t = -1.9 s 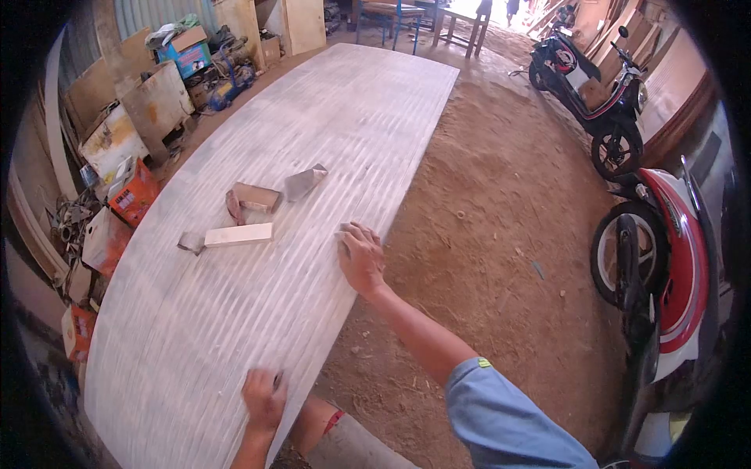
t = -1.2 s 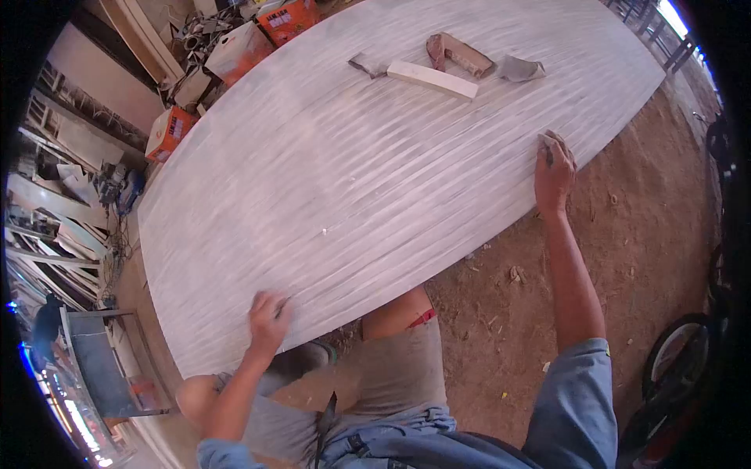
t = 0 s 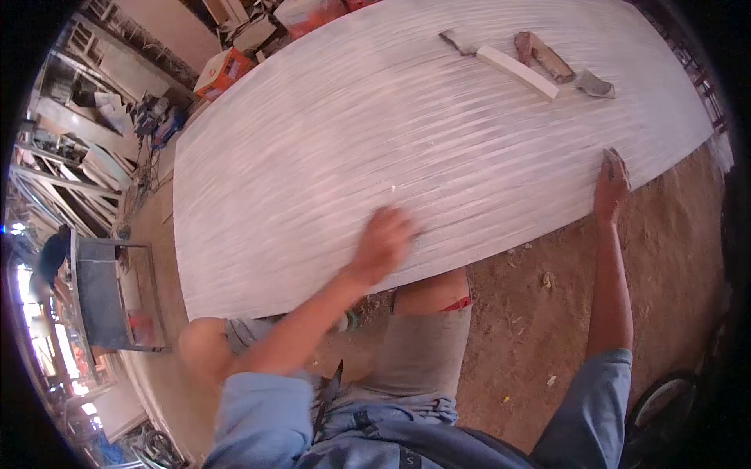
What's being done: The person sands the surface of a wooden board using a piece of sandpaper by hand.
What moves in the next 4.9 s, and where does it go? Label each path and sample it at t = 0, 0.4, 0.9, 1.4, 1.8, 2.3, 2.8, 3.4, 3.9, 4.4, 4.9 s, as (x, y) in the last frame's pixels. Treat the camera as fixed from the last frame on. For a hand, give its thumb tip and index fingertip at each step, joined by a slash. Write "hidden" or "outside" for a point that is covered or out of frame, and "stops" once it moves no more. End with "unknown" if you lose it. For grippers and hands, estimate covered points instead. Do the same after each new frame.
small folded piece of dark sandpaper: (411, 234) (333, 242) (301, 254) (278, 262) (409, 222) (415, 216) (316, 251) (389, 223) (578, 151) (307, 241) (471, 173)
left hand: (407, 237)/(416, 228) (337, 243)/(336, 232) (306, 252)/(305, 244) (289, 262)/(287, 248) (410, 225)/(411, 215) (410, 224)/(417, 211) (315, 254)/(321, 241) (390, 227)/(393, 217) (567, 154)/(572, 149) (309, 246)/(308, 236) (467, 180)/(469, 172)

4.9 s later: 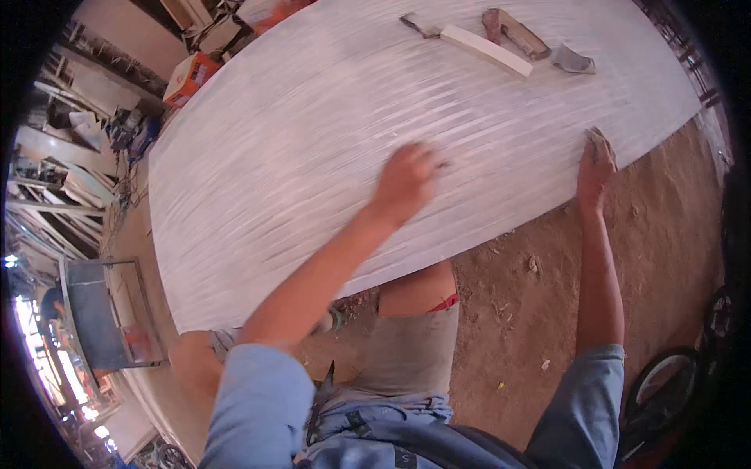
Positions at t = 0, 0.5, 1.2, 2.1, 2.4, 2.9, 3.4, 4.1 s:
small folded piece of dark sandpaper: (439, 165) (444, 165) (408, 183) (297, 224) (485, 134) (273, 234) (500, 123) (468, 118)
left hand: (435, 173)/(437, 164) (446, 167)/(440, 162) (407, 185)/(409, 176) (301, 221)/(300, 213) (470, 136)/(468, 134) (280, 235)/(280, 223) (497, 127)/(493, 121) (462, 123)/(465, 118)

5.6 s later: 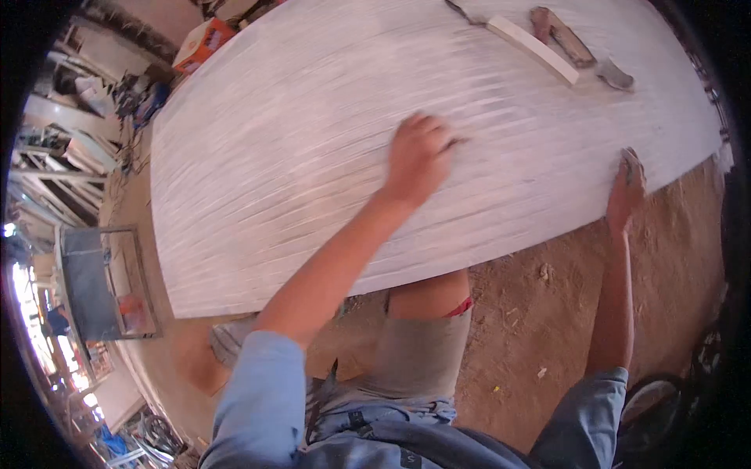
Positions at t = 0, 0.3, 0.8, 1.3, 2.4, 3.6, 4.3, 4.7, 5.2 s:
small folded piece of dark sandpaper: (452, 143) (522, 122) (540, 119) (305, 192) (408, 136) (374, 135) (288, 164) (283, 169) (259, 189)
left hand: (454, 146)/(448, 142) (519, 123)/(522, 119) (537, 123)/(539, 115) (310, 192)/(311, 182) (410, 140)/(413, 129) (373, 138)/(371, 134) (298, 165)/(297, 158) (289, 172)/(289, 166) (262, 189)/(259, 182)

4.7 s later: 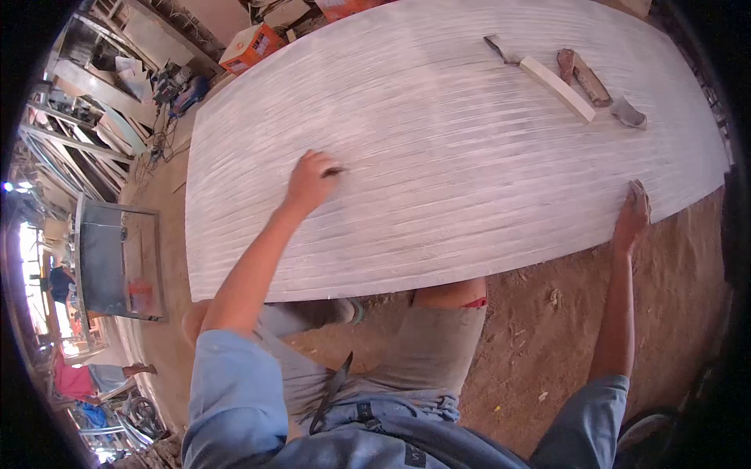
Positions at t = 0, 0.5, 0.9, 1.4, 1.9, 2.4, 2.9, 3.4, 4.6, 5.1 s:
small folded piece of dark sandpaper: (332, 172) (306, 187) (400, 164) (448, 151) (418, 156) (580, 126) (353, 159) (491, 125) (333, 170) (223, 210)
left hand: (338, 176)/(338, 170) (309, 188)/(308, 181) (389, 170)/(395, 163) (442, 155)/(452, 145) (421, 157)/(428, 150) (566, 126)/(569, 123) (356, 162)/(360, 152) (492, 127)/(491, 122) (335, 172)/(336, 163) (226, 212)/(226, 204)
right hand: (632, 192)/(635, 181) (632, 192)/(633, 180) (633, 190)/(634, 179) (634, 193)/(635, 182) (633, 192)/(635, 182) (634, 193)/(636, 184) (633, 192)/(635, 182) (633, 194)/(634, 183) (633, 190)/(636, 180) (612, 195)/(622, 182)

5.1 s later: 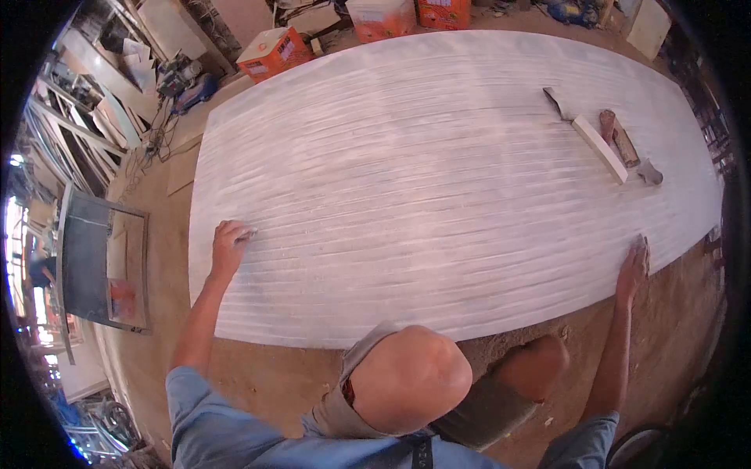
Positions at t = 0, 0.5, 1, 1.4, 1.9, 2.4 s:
small folded piece of dark sandpaper: (245, 236) (337, 220) (320, 223) (211, 242) (348, 204) (330, 208)
left hand: (248, 238)/(250, 229) (340, 222)/(342, 215) (324, 224)/(320, 221) (215, 242)/(213, 236) (343, 208)/(344, 203) (325, 211)/(334, 205)

